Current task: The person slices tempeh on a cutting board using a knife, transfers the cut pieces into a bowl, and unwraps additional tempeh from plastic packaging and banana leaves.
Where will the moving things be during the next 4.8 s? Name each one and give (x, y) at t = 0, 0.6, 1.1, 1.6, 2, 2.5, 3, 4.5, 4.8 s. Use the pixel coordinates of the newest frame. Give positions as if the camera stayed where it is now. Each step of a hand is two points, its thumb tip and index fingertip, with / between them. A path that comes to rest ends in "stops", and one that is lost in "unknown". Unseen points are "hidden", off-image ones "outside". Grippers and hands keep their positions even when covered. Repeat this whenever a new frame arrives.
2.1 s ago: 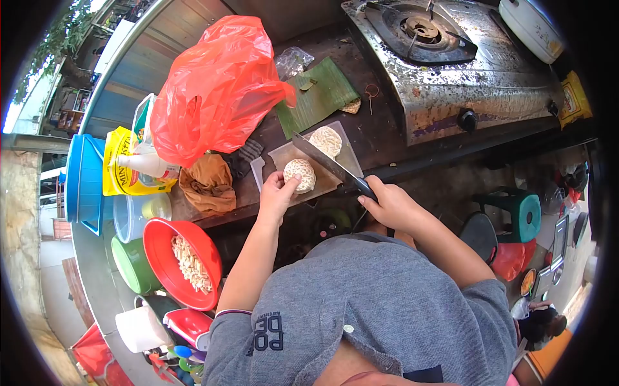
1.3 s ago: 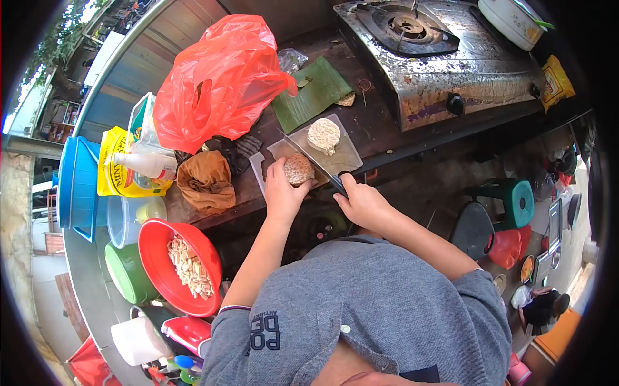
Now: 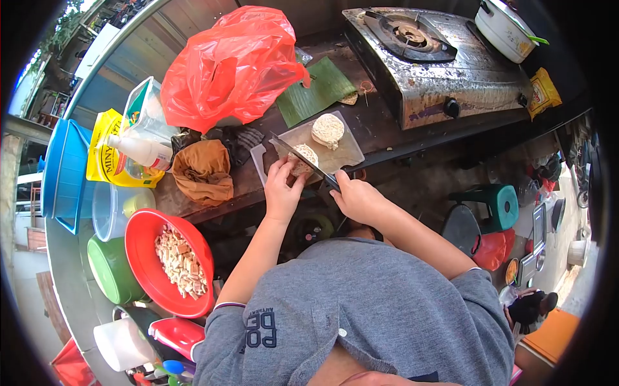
black-handled cleaver: (309, 165) (350, 158) (347, 161) (335, 155) (327, 159) (333, 161) (330, 164) (316, 158) (314, 164)
left hand: (303, 177)/(296, 164) (293, 178)/(319, 148) (309, 171)/(295, 146) (318, 165)/(293, 142) (315, 166)/(297, 148) (315, 167)/(298, 148) (309, 169)/(299, 156) (302, 171)/(295, 159) (300, 170)/(294, 160)
right hand: (335, 193)/(343, 186) (381, 199)/(385, 189) (373, 195)/(380, 187) (367, 188)/(374, 178) (362, 191)/(367, 180) (357, 187)/(365, 180) (357, 191)/(364, 183) (347, 188)/(355, 178) (342, 192)/(349, 183)

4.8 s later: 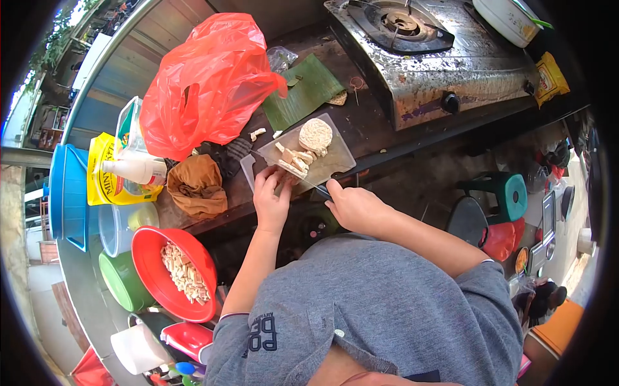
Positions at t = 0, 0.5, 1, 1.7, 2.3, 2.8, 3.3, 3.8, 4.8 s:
black-handled cleaver: (300, 177) (296, 173) (298, 180) (294, 180) (297, 177) (355, 181) (348, 190) (337, 183) (221, 221)
round tempeh piece: (291, 167) (288, 167) (291, 165) (291, 165) (295, 161) (291, 161) (297, 157) (294, 159) (176, 221)
left hand: (288, 181)/(282, 172) (286, 183)/(279, 175) (288, 182)/(282, 175) (279, 174)/(274, 174) (280, 174)/(275, 173) (282, 168)/(278, 155) (307, 155)/(296, 142) (304, 159)/(297, 147) (186, 209)/(173, 209)
right hand: (330, 204)/(338, 193) (330, 203)/(339, 192) (327, 203)/(334, 193) (329, 208)/(337, 199) (326, 200)/(335, 193) (400, 202)/(396, 206) (385, 200)/(381, 210) (364, 192)/(363, 198) (252, 230)/(262, 223)

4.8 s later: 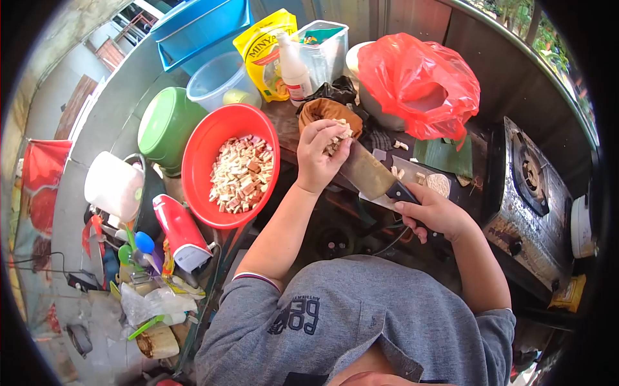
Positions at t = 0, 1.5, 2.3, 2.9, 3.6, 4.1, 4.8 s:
black-handled cleaver: (374, 177) (459, 224) (460, 211) (443, 205) (457, 214) (435, 202) (420, 204)
left hand: (345, 139)/(342, 128) (411, 152)/(414, 148) (418, 160)/(420, 154) (264, 138)/(254, 119) (415, 193)/(419, 182) (396, 202)/(407, 168) (403, 189)/(407, 172)
right hand: (396, 205)/(398, 207) (464, 269)/(463, 263) (469, 253)/(467, 248) (459, 244)/(458, 238) (461, 259)/(462, 253) (436, 238)/(442, 233) (427, 235)/(423, 236)

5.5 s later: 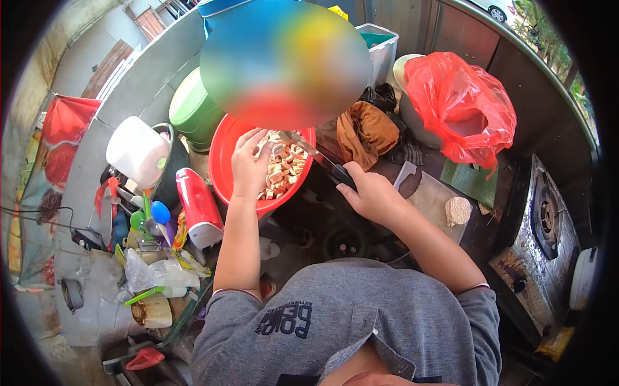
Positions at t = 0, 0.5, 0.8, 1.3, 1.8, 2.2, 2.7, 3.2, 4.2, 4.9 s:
black-handled cleaver: (317, 154) (386, 188) (474, 253) (481, 244) (459, 228) (456, 237) (452, 230) (446, 229) (472, 259) (465, 239)
round tempeh piece: (458, 210) (458, 210) (460, 211) (448, 211) (432, 210) (431, 209) (433, 209) (435, 209) (439, 213) (443, 216)
left hand: (269, 144)/(266, 130) (330, 153)/(331, 144) (450, 227)/(462, 196) (449, 226)/(464, 199) (437, 213)/(434, 190) (433, 211)/(433, 194) (436, 206)/(432, 193) (437, 207)/(433, 198) (430, 220)/(452, 213) (444, 226)/(456, 202)
right hand: (341, 187)/(348, 177) (404, 239)/(411, 220) (456, 293)/(461, 284) (471, 284)/(476, 277) (455, 266)/(463, 260) (449, 267)/(456, 265) (444, 269)/(452, 267) (440, 262)/(446, 262) (459, 296)/(464, 290) (456, 278)/(464, 276)

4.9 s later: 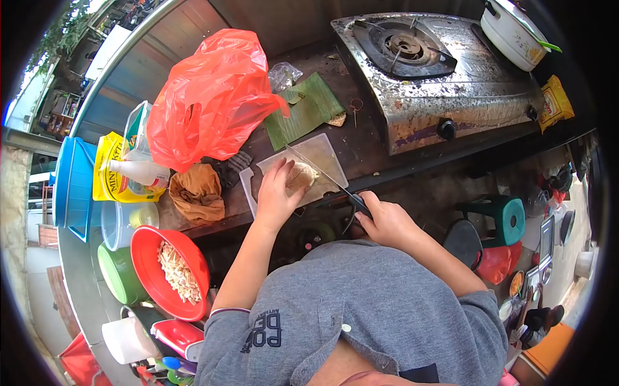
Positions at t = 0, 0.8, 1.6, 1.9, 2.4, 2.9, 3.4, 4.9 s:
black-handled cleaver: (329, 179) (323, 180) (321, 182) (315, 188) (316, 183) (309, 193) (303, 188) (309, 188)
left hand: (305, 188)/(290, 161) (302, 189)/(297, 172) (303, 190)/(296, 174) (298, 192)/(292, 178) (298, 191)/(292, 178) (294, 191)/(289, 180) (286, 182)/(279, 179) (286, 179)/(283, 179)
right hand: (359, 215)/(366, 203) (348, 214)/(359, 207) (345, 217)/(356, 208) (342, 224)/(350, 213) (341, 213)/(350, 204) (335, 223)/(344, 215) (334, 223)/(344, 214) (333, 217)/(340, 213)

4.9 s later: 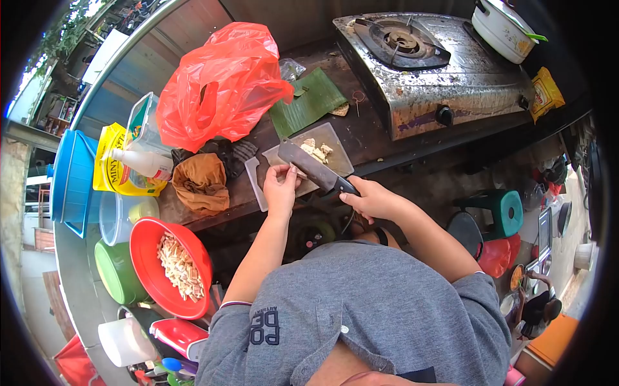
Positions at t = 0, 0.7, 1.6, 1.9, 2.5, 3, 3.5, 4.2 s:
black-handled cleaver: (317, 171) (340, 151) (338, 156) (340, 157) (299, 173) (221, 217) (227, 233) (213, 230)
round tempeh piece: (309, 156) (304, 160) (304, 160) (302, 165) (247, 201) (136, 315) hidden hidden
translucent plastic cutting board: (301, 166) (300, 166) (296, 177) (298, 179) (262, 201) (159, 296) (118, 285) (158, 275)
left hand: (292, 166)/(289, 166) (277, 200)/(285, 203) (289, 202)/(288, 202) (297, 205)/(294, 202) (266, 232)/(263, 227) (172, 320)/(167, 316) (138, 304)/(138, 305) (170, 303)/(162, 295)
right hand: (342, 199)/(348, 196) (368, 181)/(379, 176) (374, 188)/(381, 179) (376, 188)/(383, 179) (347, 199)/(348, 183) (276, 240)/(275, 224) (276, 258)/(276, 241) (276, 261)/(267, 238)

